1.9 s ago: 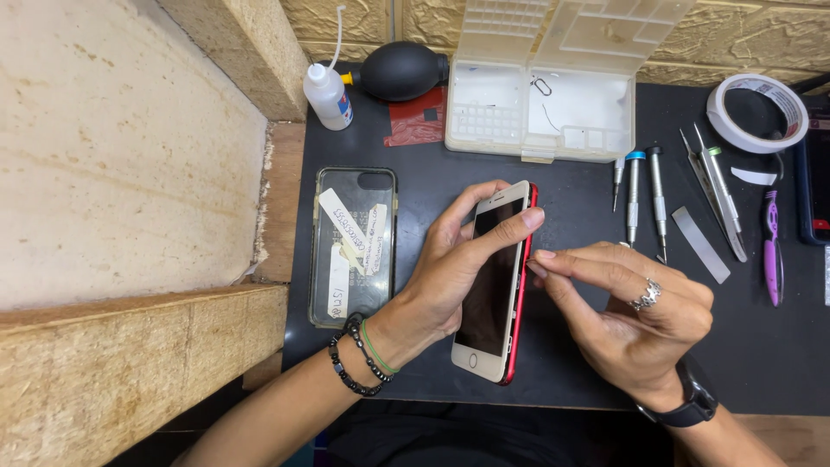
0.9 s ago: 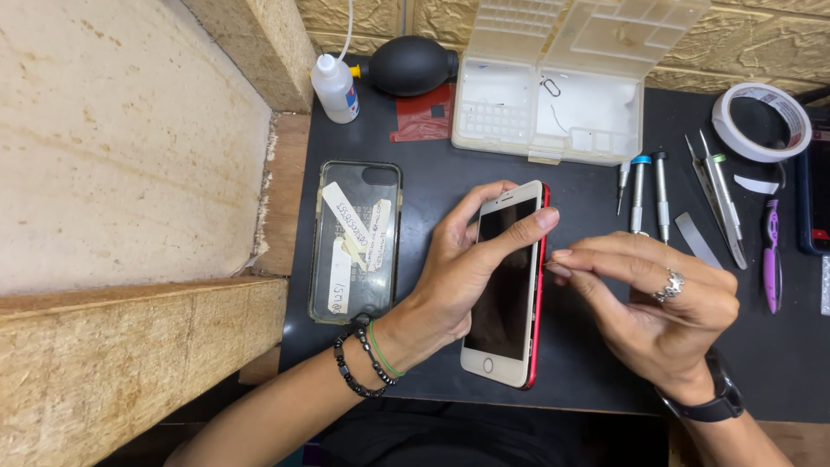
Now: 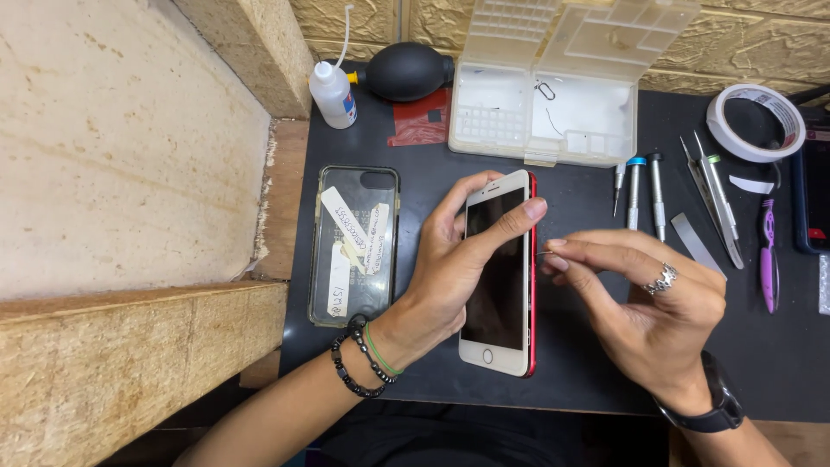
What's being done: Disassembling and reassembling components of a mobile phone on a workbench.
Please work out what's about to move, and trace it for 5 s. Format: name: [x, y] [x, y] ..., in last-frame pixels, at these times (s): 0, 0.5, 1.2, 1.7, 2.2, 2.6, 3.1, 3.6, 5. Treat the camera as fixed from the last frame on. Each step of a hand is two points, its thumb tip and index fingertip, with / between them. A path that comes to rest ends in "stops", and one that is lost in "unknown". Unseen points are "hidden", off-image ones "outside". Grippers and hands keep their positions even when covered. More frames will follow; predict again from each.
red and white smartphone: [498, 275] [503, 274] [497, 265] [490, 254] [494, 251] [498, 253] [490, 247] [514, 245] [514, 241]
red SIM tray: hidden hidden hidden hidden [534, 228] [537, 232] [554, 216] [619, 99] [496, 73]
left hand: [537, 208]/[514, 187] [542, 210]/[508, 185] [534, 204]/[498, 178] [508, 197]/[484, 170] [520, 200]/[495, 165] [532, 205]/[497, 159] [519, 197]/[482, 155] [509, 196]/[479, 170] [514, 197]/[483, 164]
right hand: [556, 255]/[560, 245] [555, 246]/[567, 245] [565, 244]/[581, 241] [551, 221]/[552, 218] [539, 226]/[527, 232] [536, 241]/[538, 240] [567, 226]/[567, 222] [638, 103]/[628, 110] [516, 66]/[507, 81]

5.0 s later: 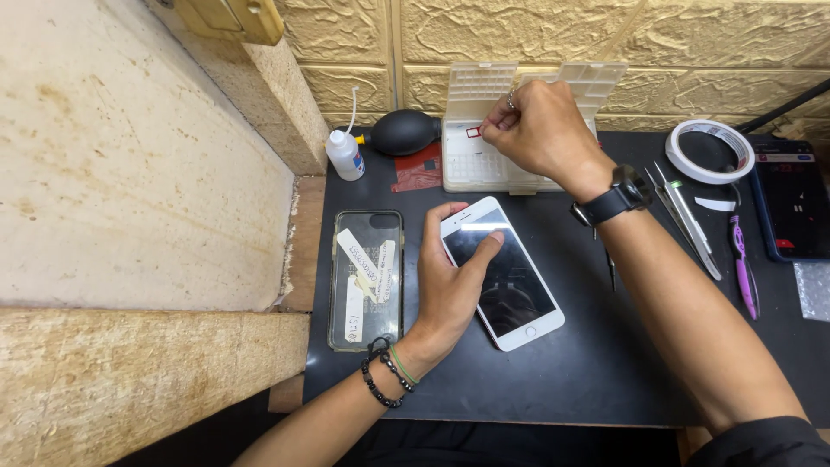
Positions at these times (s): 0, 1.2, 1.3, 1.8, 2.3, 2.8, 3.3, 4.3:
red and white smartphone: [502, 274] [502, 274] [504, 275] [503, 272] [506, 251] [512, 281] [511, 288] [511, 290]
small white SIM adapter: hidden [539, 140] [511, 143] [475, 144] stops
left hand: [497, 235]/[469, 209] [503, 246]/[470, 209] [503, 244]/[471, 207] [494, 247]/[466, 205] [486, 253]/[457, 200] [487, 321]/[451, 259] [455, 322]/[435, 275] [452, 329]/[475, 244]
right hand: [491, 126]/[484, 138] [549, 143]/[540, 129] [520, 147]/[512, 135] [527, 140]/[522, 132] [511, 320]/[543, 225] [538, 331]/[530, 246] [539, 334]/[525, 251] [551, 327]/[546, 264]

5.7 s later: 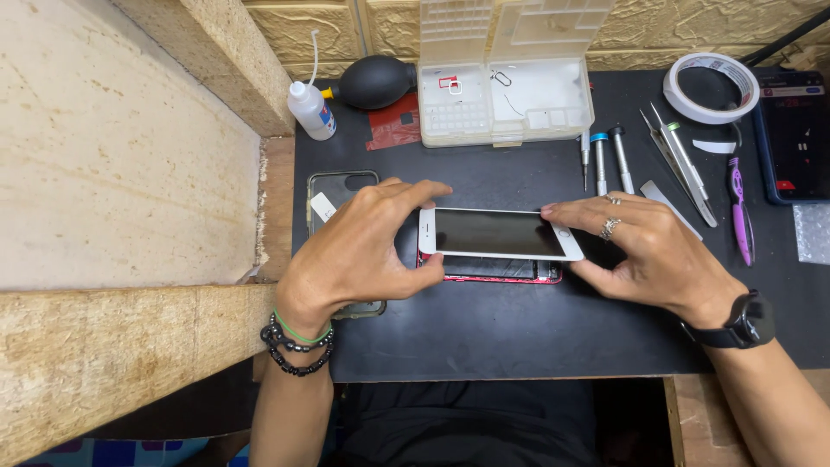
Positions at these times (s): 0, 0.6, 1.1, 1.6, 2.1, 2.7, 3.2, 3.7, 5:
red and white smartphone: [494, 244] [490, 239] [493, 224] [492, 217] stops
left hand: [438, 258]/[451, 192] [441, 197]/[440, 206] [424, 194]/[430, 172] [421, 196]/[429, 164] [416, 193]/[423, 176] [414, 193]/[423, 169] [412, 194]/[419, 155] [438, 226]/[425, 160] [427, 191]/[422, 172]
right hand: [565, 254]/[548, 214] [560, 219]/[553, 196] [566, 204]/[573, 161] [561, 197]/[568, 136] [553, 199]/[558, 145] [548, 199]/[565, 134] [568, 214]/[590, 173] [546, 293]/[566, 210] [559, 204]/[581, 151]

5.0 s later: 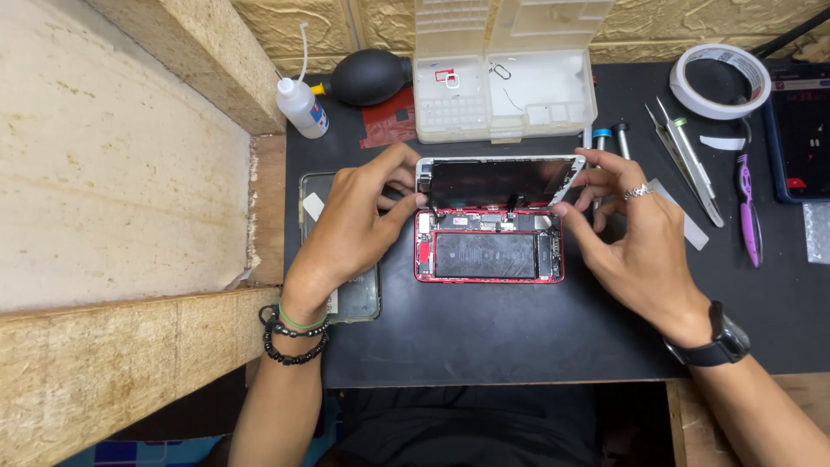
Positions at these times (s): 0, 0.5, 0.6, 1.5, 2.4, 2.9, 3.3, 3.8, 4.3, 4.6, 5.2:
left hand: [423, 195]/[418, 175] [429, 187]/[417, 211] [428, 182]/[411, 212] [422, 180]/[417, 202] [422, 179]/[426, 197] [422, 179]/[419, 200] [419, 180]/[422, 196] [417, 182]/[417, 201] [418, 184]/[420, 200] [420, 184]/[420, 202] [419, 183]/[414, 204]
right hand: [560, 208]/[584, 154] [549, 256]/[627, 183] [540, 294]/[587, 227] [533, 300]/[569, 226] [521, 284]/[558, 213] [539, 228]/[546, 218] [521, 218]/[529, 217] [500, 221]/[503, 220] [544, 221]/[550, 220] [513, 222]/[519, 217] [504, 217]/[516, 220]

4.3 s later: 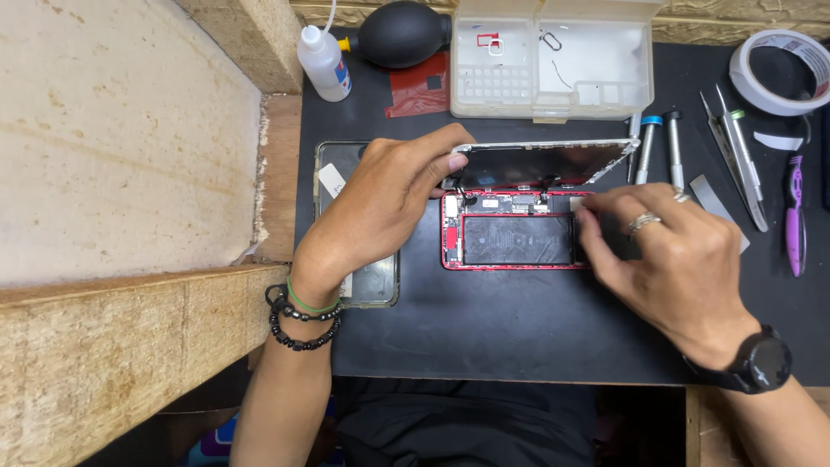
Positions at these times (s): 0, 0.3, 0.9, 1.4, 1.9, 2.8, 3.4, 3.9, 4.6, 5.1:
left hand: [461, 154]/[459, 173] [463, 154]/[459, 175] [462, 152]/[452, 176] [455, 151]/[451, 170] [453, 152]/[454, 167] [454, 154]/[462, 160] [455, 151]/[457, 163] [454, 147]/[443, 168] [459, 151]/[448, 174] [460, 152]/[448, 176]
right hand: [585, 205]/[591, 205] [551, 204]/[559, 199] [542, 198]/[555, 202] [476, 216]/[470, 199] [476, 210]/[468, 198] [499, 207]/[492, 209] [500, 203]/[498, 202] [538, 398]/[549, 410] [550, 337]/[566, 337] [548, 199]/[560, 199]

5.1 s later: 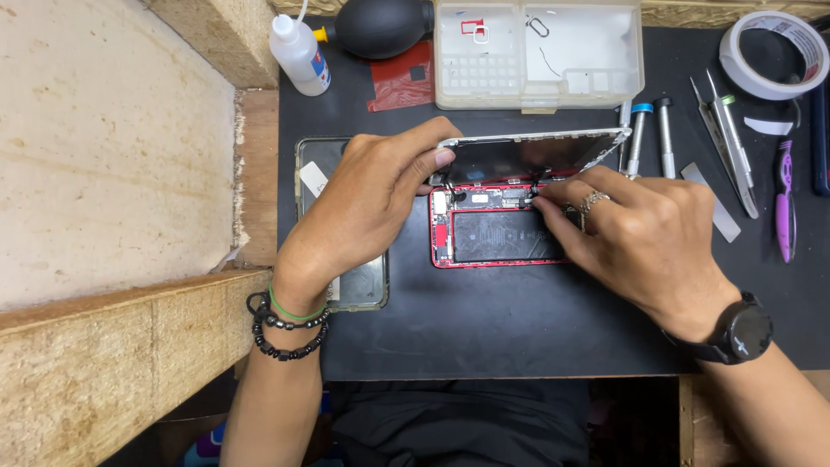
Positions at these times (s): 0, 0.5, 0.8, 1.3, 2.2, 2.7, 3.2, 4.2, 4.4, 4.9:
left hand: [448, 146]/[436, 172] [447, 145]/[431, 173] [449, 144]/[437, 171] [449, 146]/[438, 172] [447, 147]/[438, 173] [447, 149]/[441, 171] [450, 144]/[436, 172] [452, 142]/[454, 161] stops
right hand: [540, 192]/[553, 192] [537, 190]/[551, 190] [536, 190]/[551, 190] [537, 191]/[549, 195] [569, 188]/[542, 198] [573, 191]/[541, 197] [556, 241]/[602, 190] [588, 194]/[598, 183] [586, 200]/[601, 195] [579, 223]/[597, 216]

